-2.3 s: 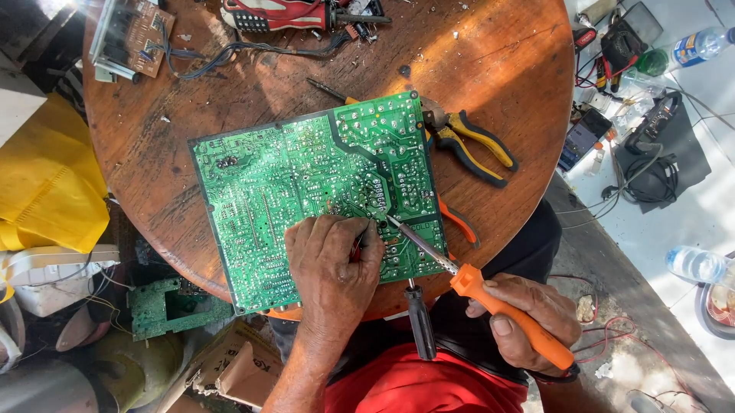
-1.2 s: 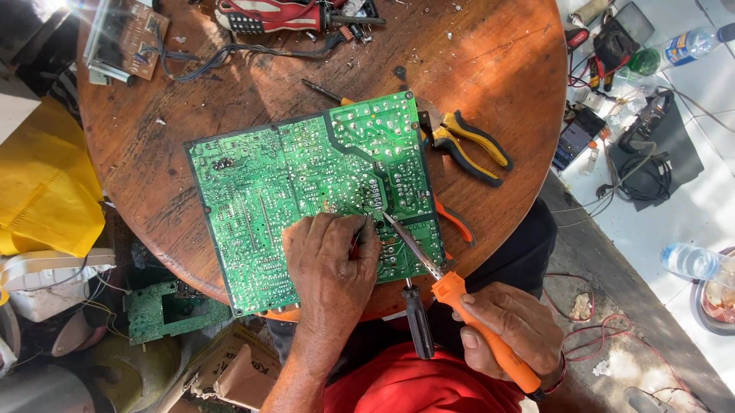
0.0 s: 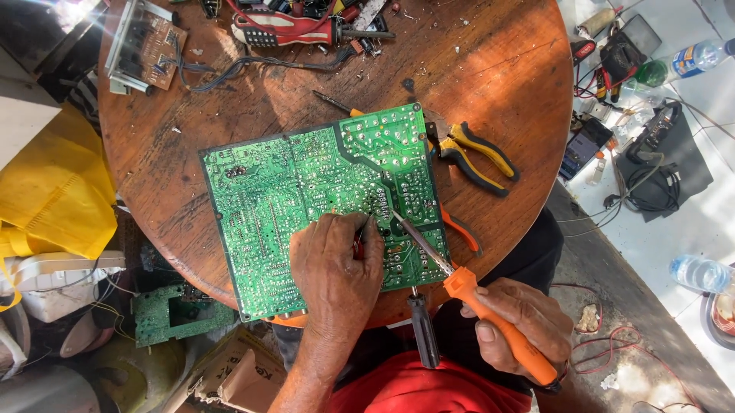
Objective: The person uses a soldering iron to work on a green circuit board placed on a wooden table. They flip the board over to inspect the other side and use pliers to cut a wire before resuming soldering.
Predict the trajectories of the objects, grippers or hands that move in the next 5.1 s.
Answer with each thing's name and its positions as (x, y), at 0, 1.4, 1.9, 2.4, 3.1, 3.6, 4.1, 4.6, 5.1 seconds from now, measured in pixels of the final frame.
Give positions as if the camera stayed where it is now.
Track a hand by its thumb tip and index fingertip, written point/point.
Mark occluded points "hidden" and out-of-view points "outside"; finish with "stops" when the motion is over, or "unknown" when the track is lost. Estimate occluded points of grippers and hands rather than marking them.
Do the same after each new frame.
orange soldering iron: (474, 297) (474, 290) (476, 289) (475, 288) (473, 284) stops
small solder wire spool: (359, 245) (360, 240) (361, 239) (362, 238) (362, 231) stops
left hand: (367, 222)/(366, 226) (365, 214)/(365, 220) (366, 214)/(367, 221) (370, 215)/(367, 219) (367, 207)/(365, 216) (372, 205)/(366, 211) stops
right hand: (480, 325)/(483, 292) (480, 318)/(485, 286) (487, 314)/(492, 284) (484, 315)/(489, 285) (483, 312)/(514, 287) (485, 306)/(485, 273) (487, 305)/(487, 274) (486, 311)/(495, 281) (489, 309)/(496, 276)

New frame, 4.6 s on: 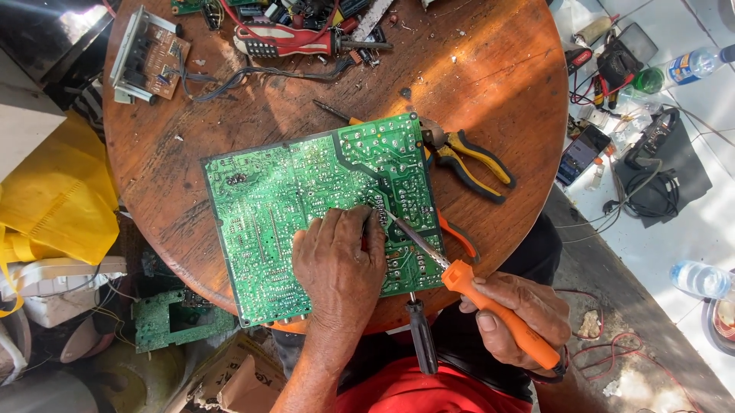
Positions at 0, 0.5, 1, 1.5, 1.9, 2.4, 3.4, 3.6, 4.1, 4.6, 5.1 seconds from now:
orange soldering iron: (473, 291) (475, 288) (474, 287) (475, 282) (476, 283) (476, 283) (511, 291) (470, 325) (447, 356) (446, 346) (503, 383)
black-handled screwdriver: (420, 336) (420, 336) (420, 336) (420, 336) (420, 336) (420, 336) (420, 336) (420, 336) (420, 336) (420, 336) (401, 345)
small solder wire spool: (365, 240) (364, 239) (366, 235) hidden hidden hidden (339, 287) hidden hidden hidden hidden
left hand: (372, 212)/(366, 217) (370, 212)/(367, 216) (371, 211)/(367, 219) (370, 210)/(368, 214) (370, 210)/(370, 213) (370, 213)/(368, 221) (356, 257)/(350, 244) (405, 330)/(373, 299) (365, 287)/(369, 263) (380, 280)/(368, 262) (394, 297)/(361, 262)
right hand: (484, 317)/(493, 287) (487, 315)/(494, 283) (483, 311)/(491, 280) (484, 304)/(483, 273) (488, 308)/(489, 276) (487, 307)/(487, 276) (497, 336)/(514, 313) (425, 388)/(469, 364) (417, 374)/(445, 395) (418, 364)/(450, 379) outside

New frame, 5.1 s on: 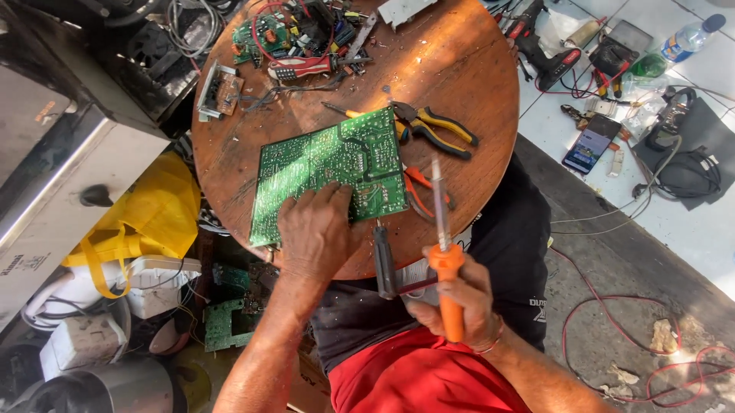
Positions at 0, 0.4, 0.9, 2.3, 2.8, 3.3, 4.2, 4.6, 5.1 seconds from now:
orange soldering iron: (446, 258) (494, 268) (492, 269) (474, 263) (472, 261) (437, 260) (426, 226) (428, 228) (442, 228)
large green circuit board: (330, 178) (319, 141) (301, 154) (283, 184) (311, 197) stops
black-handled screwdriver: (384, 260) (282, 196) (238, 160) (272, 240) (382, 275) (382, 255) stops
small solder wire spool: hidden hidden hidden hidden hidden hidden hidden (380, 276) (341, 270)
left hand: (375, 222)/(346, 192) (289, 163)/(293, 160) (261, 178)/(277, 168) (289, 206)/(284, 194) (344, 229)/(343, 224) (373, 250)/(354, 225) (401, 257)/(399, 252) (399, 261)/(393, 253) (383, 265)/(378, 258)
right hand: (415, 305)/(445, 286) (468, 309)/(492, 286) (474, 308)/(489, 284) (463, 301)/(473, 274) (462, 299)/(471, 272) (426, 306)/(436, 279) (418, 263)/(426, 247) (419, 264)/(431, 249) (429, 268)/(441, 254)

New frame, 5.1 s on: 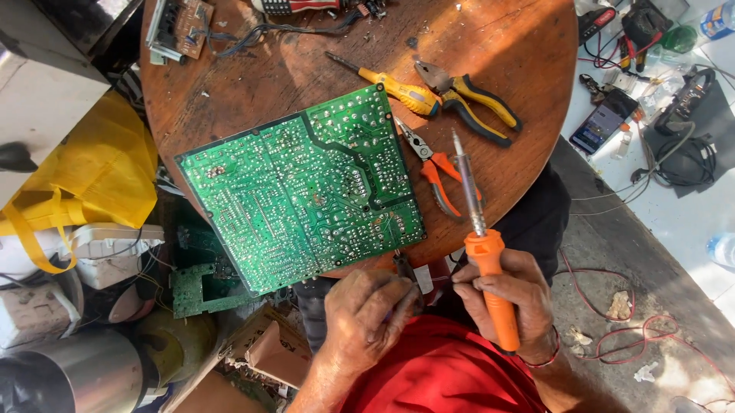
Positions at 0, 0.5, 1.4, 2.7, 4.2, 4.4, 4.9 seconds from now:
orange soldering iron: (483, 247) (436, 269) (444, 255) (443, 253) stops
small solder wire spool: (358, 294) (312, 280) (350, 226) (352, 224) (355, 220) stops
left hand: (413, 292)/(408, 284) (331, 251)/(320, 248) (361, 196)/(354, 201) (363, 195)/(354, 201) (364, 189)/(358, 196) stops
right hand: (462, 290)/(486, 283) (442, 310)/(443, 279) (442, 276)/(451, 258) (440, 274)/(451, 256) (440, 271)/(450, 253) (441, 271)/(450, 253) (447, 269)/(456, 253)

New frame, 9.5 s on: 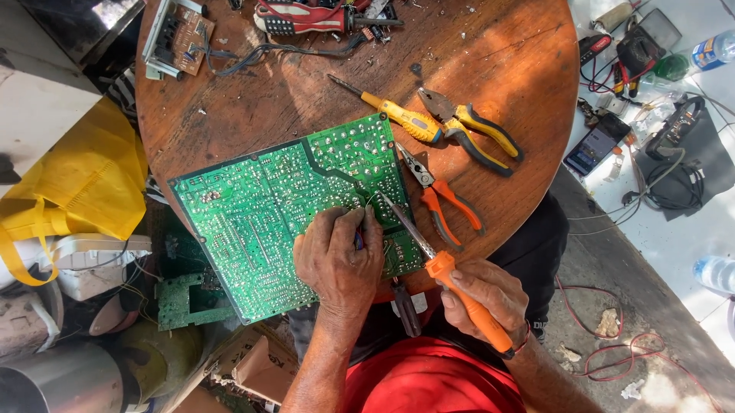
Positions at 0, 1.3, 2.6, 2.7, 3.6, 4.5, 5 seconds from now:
orange soldering iron: (446, 273) (427, 278) (421, 278) (421, 278) (424, 284) (430, 279) (430, 276)
small solder wire spool: (359, 240) (345, 245) (348, 241) stops
left hand: (364, 206)/(361, 217) (344, 219)/(342, 221) (347, 216)/(343, 222) (349, 216)/(343, 222) (351, 220)/(345, 222) stops
right hand: (446, 293)/(454, 276) (429, 300)/(434, 281) (420, 302)/(427, 283) (423, 300)/(429, 282) (424, 305)/(429, 288) (433, 299)/(437, 282) (433, 298)/(438, 277)

